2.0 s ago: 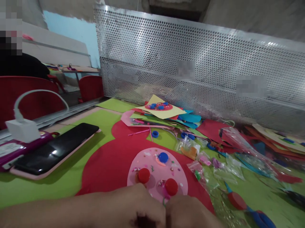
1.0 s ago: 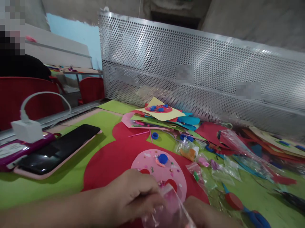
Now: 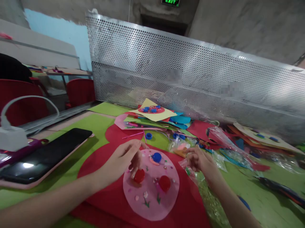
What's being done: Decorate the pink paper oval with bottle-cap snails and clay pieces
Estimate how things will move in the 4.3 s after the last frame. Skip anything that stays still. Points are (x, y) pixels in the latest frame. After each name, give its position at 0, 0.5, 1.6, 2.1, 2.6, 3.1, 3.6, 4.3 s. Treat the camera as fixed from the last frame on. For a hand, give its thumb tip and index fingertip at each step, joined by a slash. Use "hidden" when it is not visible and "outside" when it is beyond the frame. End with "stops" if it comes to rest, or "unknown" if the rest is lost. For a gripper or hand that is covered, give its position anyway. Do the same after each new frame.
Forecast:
small clear bag of peach clay: (183, 154) (171, 149) stops
left hand: (142, 143)/(144, 152) (138, 141)/(139, 145) (134, 150)/(139, 150) (126, 139)/(130, 135) (128, 135)/(128, 127) (129, 137)/(130, 134) (126, 133)/(124, 128) (129, 127)/(128, 124)
right hand: (193, 144)/(187, 155) (189, 160)/(189, 161) (177, 168)/(163, 155) (178, 169)/(164, 157) (179, 173)/(164, 160) (181, 176)/(165, 163) (182, 174)/(165, 162) (182, 172)/(165, 162)

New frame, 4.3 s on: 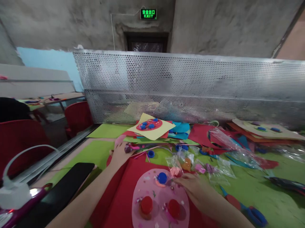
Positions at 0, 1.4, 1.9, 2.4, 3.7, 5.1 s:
pink clay snail body: (128, 149) hidden (166, 173) (165, 176) (163, 183) (163, 185)
right hand: (191, 191)/(173, 181) (175, 190)/(172, 179) (170, 188)/(173, 183) (173, 187)/(173, 180) (172, 189)/(170, 186) (169, 194)/(168, 191)

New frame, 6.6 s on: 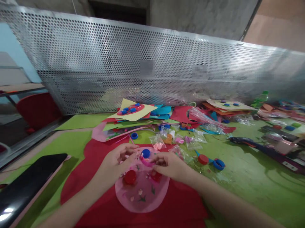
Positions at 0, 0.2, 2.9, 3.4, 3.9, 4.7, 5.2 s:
pink clay snail body: (146, 162) (148, 160) (163, 151) stops

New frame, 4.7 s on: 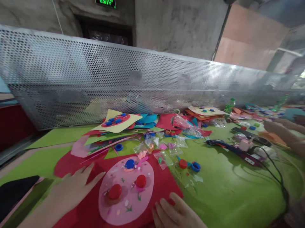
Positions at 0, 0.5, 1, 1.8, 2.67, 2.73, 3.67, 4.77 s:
pink clay snail body: (142, 161) (142, 161) (152, 156) (150, 155) (153, 150) (154, 148) (166, 135) (144, 176)
right hand: (162, 217)/(154, 211) (168, 174)/(165, 174) (159, 157)/(155, 157) (156, 153)/(153, 156) (157, 148)/(157, 153) (158, 147)/(157, 150) (167, 138)/(165, 137) (149, 175)/(143, 175)

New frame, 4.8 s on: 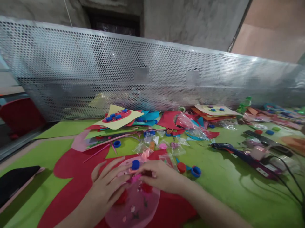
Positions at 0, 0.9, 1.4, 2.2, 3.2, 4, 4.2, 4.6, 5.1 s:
pink clay snail body: (136, 178) (137, 178) (134, 182) (138, 191) (125, 184) (154, 162) stops
left hand: (123, 182)/(131, 174) (124, 183)/(132, 175) (128, 187)/(131, 178) (124, 192)/(132, 191) (124, 185)/(132, 188) (118, 185)/(125, 183) (117, 185)/(126, 182) (114, 193)/(127, 181) (111, 196)/(126, 181)
right hand: (141, 178)/(135, 177) (139, 183)/(139, 180) (137, 184)/(137, 184) (133, 198)/(145, 198) (145, 165)/(146, 184) (153, 159)/(156, 171) (153, 157)/(156, 170) (153, 161)/(154, 171) (152, 165)/(155, 172)

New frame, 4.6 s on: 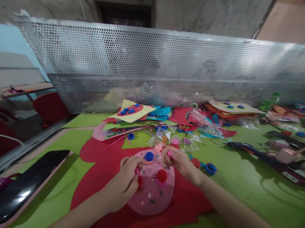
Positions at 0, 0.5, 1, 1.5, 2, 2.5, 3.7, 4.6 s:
pink clay snail body: (170, 155) (171, 155) (169, 146) (152, 172) (149, 168) (149, 175) (152, 170) (151, 178)
left hand: (132, 178)/(144, 169) (130, 181)/(143, 169) (137, 161)/(143, 160) (144, 176)/(152, 166) (146, 173)/(143, 174) (155, 184)/(146, 177) (148, 175)/(145, 180) (150, 178)/(150, 185)
right hand: (170, 152)/(170, 162) (168, 157)/(171, 163) (166, 146)/(168, 153) (155, 175)/(162, 183) (151, 177)/(158, 176) (149, 183)/(155, 180) (155, 169)/(155, 172) (154, 176)/(156, 184)

